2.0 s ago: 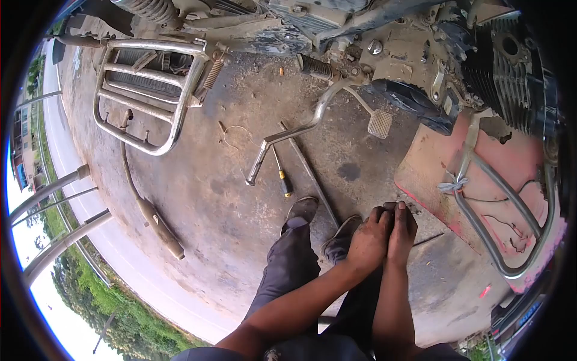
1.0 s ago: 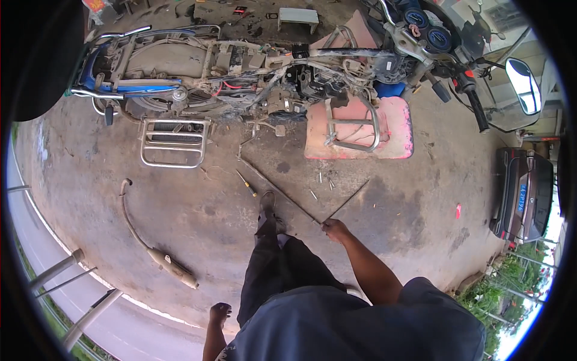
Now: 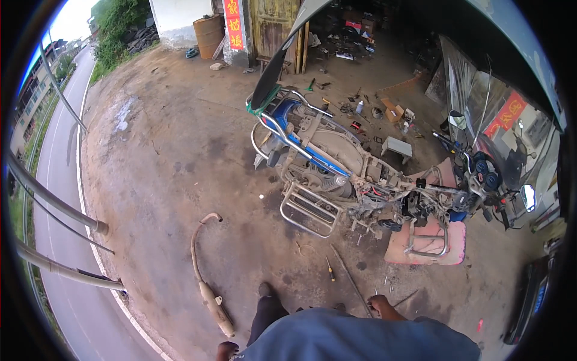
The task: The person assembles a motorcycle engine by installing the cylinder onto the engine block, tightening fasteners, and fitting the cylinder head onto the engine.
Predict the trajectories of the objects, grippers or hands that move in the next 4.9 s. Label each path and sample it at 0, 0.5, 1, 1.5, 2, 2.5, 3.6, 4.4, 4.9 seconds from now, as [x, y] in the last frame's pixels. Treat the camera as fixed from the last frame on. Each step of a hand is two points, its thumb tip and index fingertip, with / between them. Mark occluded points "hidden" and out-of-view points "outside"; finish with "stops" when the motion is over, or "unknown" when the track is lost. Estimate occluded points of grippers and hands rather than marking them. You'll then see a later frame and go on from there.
left hand: [239, 343]/[239, 344] [190, 272]/[190, 274] [173, 242]/[174, 247] [176, 158]/[173, 161] [230, 87]/[229, 89] [252, 81]/[249, 82] [389, 80]/[388, 81] [412, 128]/[413, 131] [386, 168]/[386, 171]
right hand: [367, 298]/[366, 303] [323, 258]/[325, 258] [271, 186]/[272, 191] [259, 210]/[257, 213] [240, 153]/[237, 155] [255, 127]/[253, 129] [356, 143]/[352, 149] [342, 138]/[335, 143] [346, 137]/[334, 138]

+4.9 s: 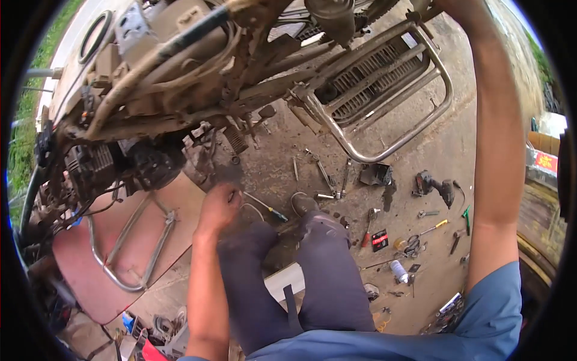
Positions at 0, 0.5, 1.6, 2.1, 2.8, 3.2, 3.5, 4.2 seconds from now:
small metal bolt: hidden hidden hidden [139, 237] [129, 213] [128, 210] [129, 205] [141, 191]
left hand: [240, 194]/[236, 192] [239, 193]/[235, 190] [228, 202]/[222, 190] [163, 253]/[161, 247] [81, 189]/[78, 185] [82, 193]/[78, 186] [81, 188]/[79, 182] [83, 183]/[85, 185]
right hand: outside [460, 152]/[473, 129] [288, 142]/[290, 138] [142, 234]/[145, 227] [130, 219]/[118, 204] [130, 218]/[119, 203] [131, 214]/[121, 200] [144, 198]/[137, 187]

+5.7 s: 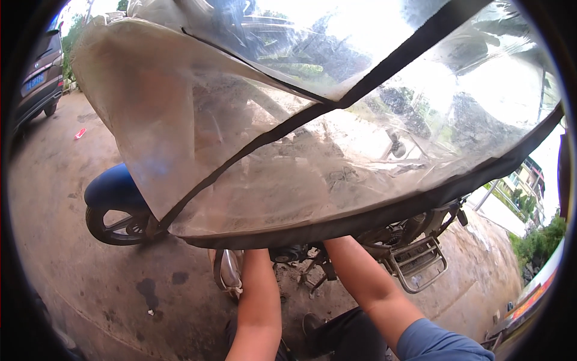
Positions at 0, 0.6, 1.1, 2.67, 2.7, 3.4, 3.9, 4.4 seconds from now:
left hand: [255, 190]/[248, 190] [256, 195]/[249, 194] [250, 199]/[243, 198] [241, 182]/[235, 178] [241, 181]/[235, 178] [232, 180]/[227, 175] [236, 179]/[232, 177] [238, 180]/[233, 177]

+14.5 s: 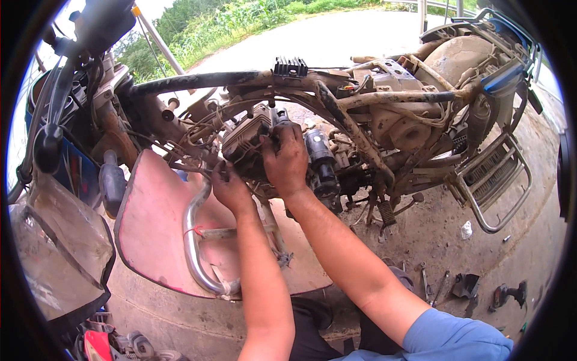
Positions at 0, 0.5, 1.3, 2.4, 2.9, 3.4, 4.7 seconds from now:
left hand: [226, 163]/[223, 161] [226, 163]/[226, 159] [224, 163]/[224, 160] [223, 167]/[222, 165] [212, 161]/[209, 156] [278, 209]/[276, 212] [359, 240]/[356, 222]
right hand: [269, 138]/[275, 131] [268, 138]/[274, 132] [267, 136]/[274, 133] [265, 139]/[269, 136] [368, 234]/[370, 217] [415, 339]/[416, 336] [360, 252]/[365, 244]

